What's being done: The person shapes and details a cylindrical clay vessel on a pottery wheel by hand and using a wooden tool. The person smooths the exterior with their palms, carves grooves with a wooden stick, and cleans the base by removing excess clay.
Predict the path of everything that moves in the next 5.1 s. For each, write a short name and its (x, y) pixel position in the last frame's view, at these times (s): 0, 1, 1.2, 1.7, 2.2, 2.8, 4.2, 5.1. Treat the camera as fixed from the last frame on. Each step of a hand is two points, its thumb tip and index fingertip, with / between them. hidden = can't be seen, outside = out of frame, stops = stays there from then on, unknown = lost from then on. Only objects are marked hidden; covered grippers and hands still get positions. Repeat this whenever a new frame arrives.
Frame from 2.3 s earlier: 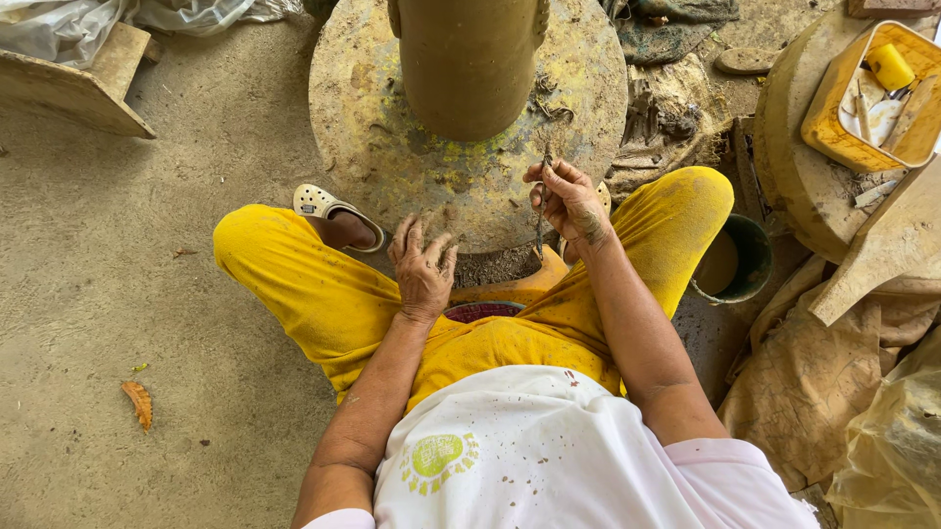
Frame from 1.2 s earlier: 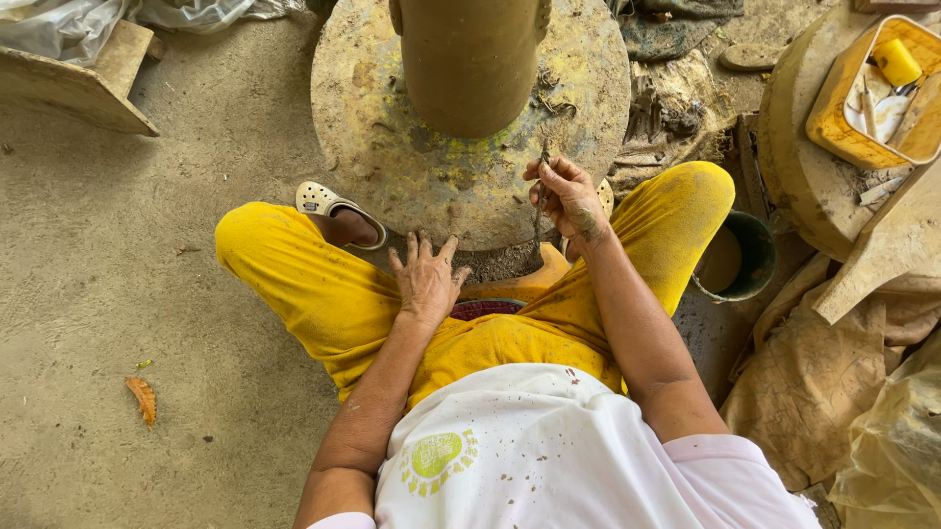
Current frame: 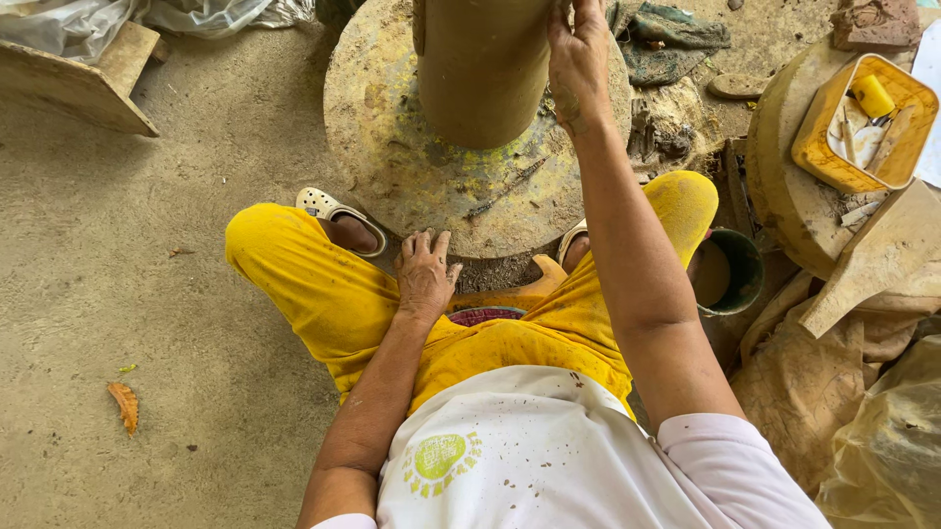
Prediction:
lump of wet clay: hidden hidden hidden hidden hidden hidden (634, 137) (529, 237)
round pottery wheel: (478, 162) (477, 157) (478, 161) (510, 172) stops
tall cylindrical clay vessel: (482, 66) (478, 64) (524, 90) stops
left hand: (459, 267)/(444, 232) (472, 279)/(459, 234) (465, 264)/(441, 220) (456, 266)/(434, 220) (466, 266)/(436, 219) (477, 273)/(458, 228) (487, 284)/(465, 238) (521, 236)/(502, 199)
right hand: (552, 8)/outside (539, 46)/outside (549, 49)/outside (626, 73)/(626, 57) unknown

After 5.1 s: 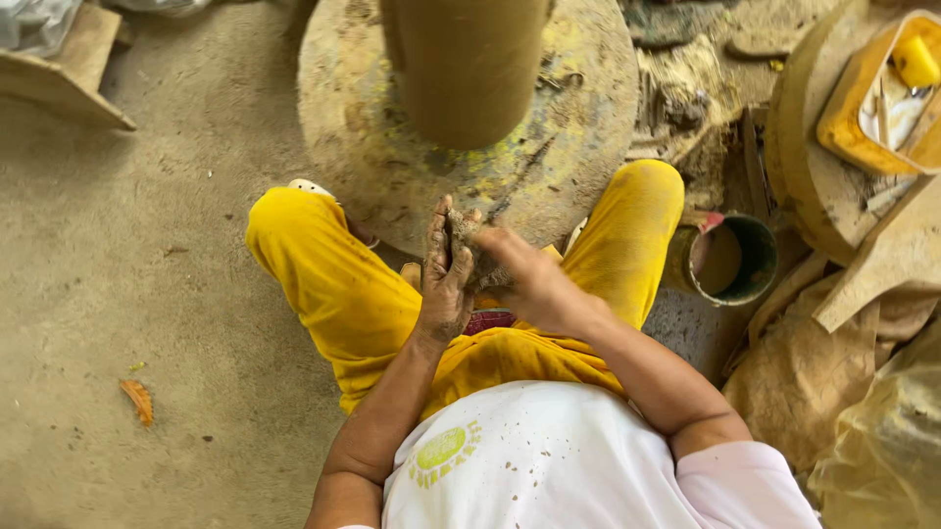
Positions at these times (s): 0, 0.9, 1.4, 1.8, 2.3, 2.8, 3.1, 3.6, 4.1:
lump of wet clay: (473, 250) (477, 289) (487, 275) (466, 276) (461, 280) (455, 281) (458, 284) (465, 269) (467, 274)
left hand: (463, 251)/(445, 203) (483, 323)/(462, 253) (493, 305)/(473, 246) (467, 295)/(450, 241) (410, 275)/(425, 229) (447, 299)/(425, 243) (468, 308)/(432, 250) (458, 271)/(455, 231) (493, 284)/(463, 235)
right hand: (504, 287)/(479, 230) (494, 301)/(492, 277) (504, 289)/(497, 273) (501, 295)/(486, 274) (496, 297)/(490, 271) (490, 300)/(490, 283) (490, 295)/(491, 279) (519, 267)/(511, 256) (504, 287)/(495, 275)

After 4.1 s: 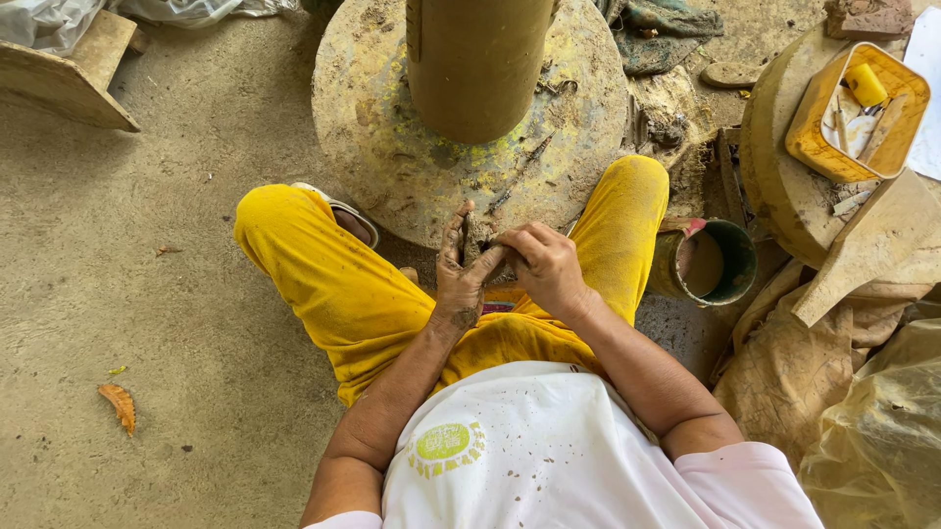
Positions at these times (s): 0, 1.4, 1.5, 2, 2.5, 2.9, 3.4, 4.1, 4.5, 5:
right hand: (509, 251)/(501, 237) (578, 83)/(579, 64) (572, 56)/(574, 38) outside outside outside outside outside outside outside

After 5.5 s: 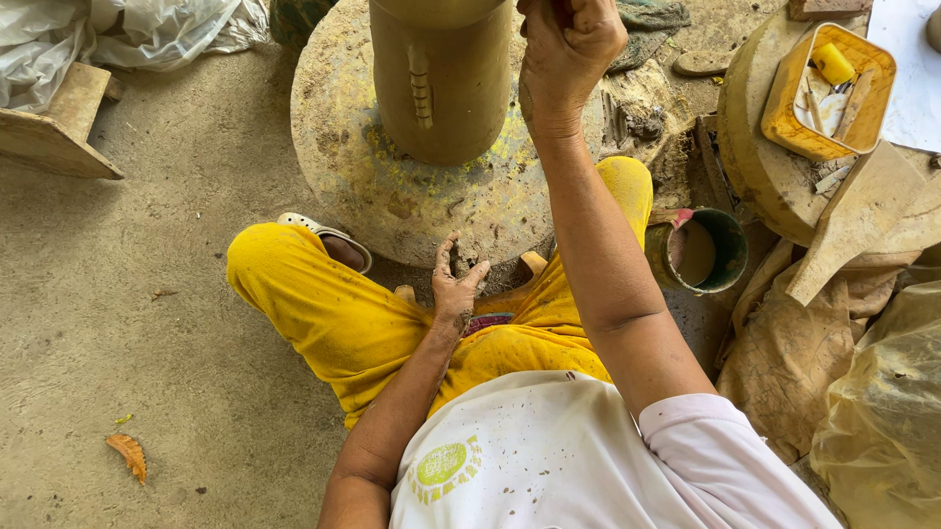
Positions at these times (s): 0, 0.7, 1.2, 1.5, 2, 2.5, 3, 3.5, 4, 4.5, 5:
left hand: (486, 265)/(462, 235) (486, 265)/(461, 234) (485, 265)/(460, 235) (483, 265)/(459, 236) (483, 266)/(459, 236) (481, 264)/(456, 236) (489, 269)/(461, 237) (487, 269)/(457, 236) (483, 268)/(454, 236) (472, 265)/(446, 234) (453, 275)/(429, 231)
right hand: outside/(549, 18) (518, 4)/(522, 10) outside unknown

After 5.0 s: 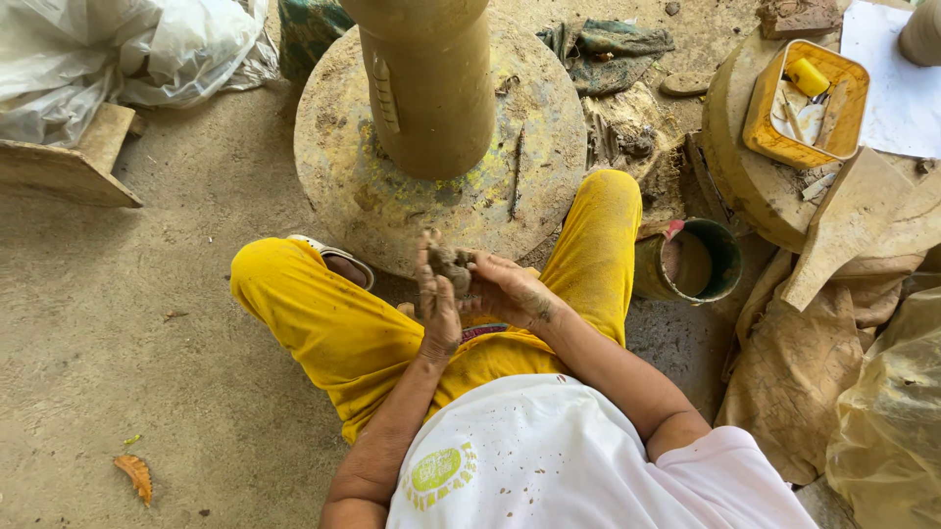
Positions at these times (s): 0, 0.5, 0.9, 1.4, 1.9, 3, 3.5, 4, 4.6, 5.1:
lump of wet clay: (450, 269) (463, 280) (456, 285) (462, 292) (467, 291) (456, 284) (470, 295) (465, 298) (464, 295) (462, 287)
left hand: (442, 275)/(420, 236) (477, 297)/(453, 254) (456, 293)/(449, 262) (465, 304)/(463, 273) (460, 309)/(451, 262) (460, 289)/(452, 262) (483, 330)/(450, 260) (454, 299)/(457, 275) (471, 307)/(459, 278) (462, 298)/(454, 264)
right hand: (481, 260)/(457, 253) (479, 289)/(470, 253) (467, 308)/(462, 262) (469, 292)/(462, 275) (485, 285)/(474, 266) (471, 285)/(465, 265) (488, 319)/(466, 270) (474, 300)/(458, 278) (480, 311)/(465, 276) (477, 303)/(467, 267)

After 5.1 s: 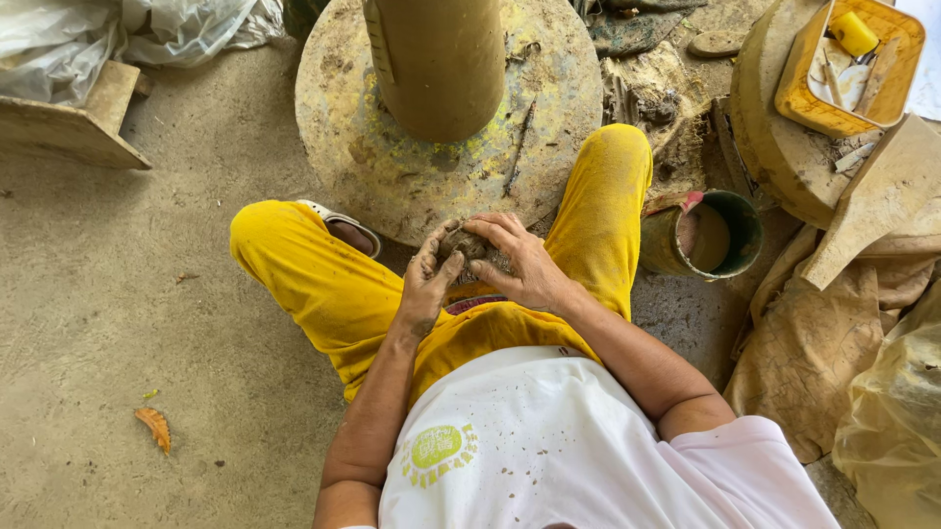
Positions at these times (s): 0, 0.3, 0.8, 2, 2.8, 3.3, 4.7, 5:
lump of wet clay: (465, 250) (461, 255) (443, 230) (523, 207) (501, 249) (509, 230) (501, 232) (489, 233)
flat wooden board: (835, 491) (835, 491) (835, 491) (835, 491) (841, 471) (838, 476) (895, 510) (843, 354)
left hand: (464, 261)/(458, 227) (468, 262)/(461, 238) (425, 238)/(447, 219) (511, 189)/(531, 184) (494, 213)/(507, 230) (487, 193)/(522, 221) (527, 242)/(517, 235) (513, 240)/(504, 233)
right hand: (479, 266)/(469, 228) (477, 264)/(468, 239) (445, 289)/(455, 211) (653, 390)/(658, 389) (711, 461)/(723, 435) (716, 482)/(723, 449) (882, 450)/(901, 447) (895, 381)/(916, 376)

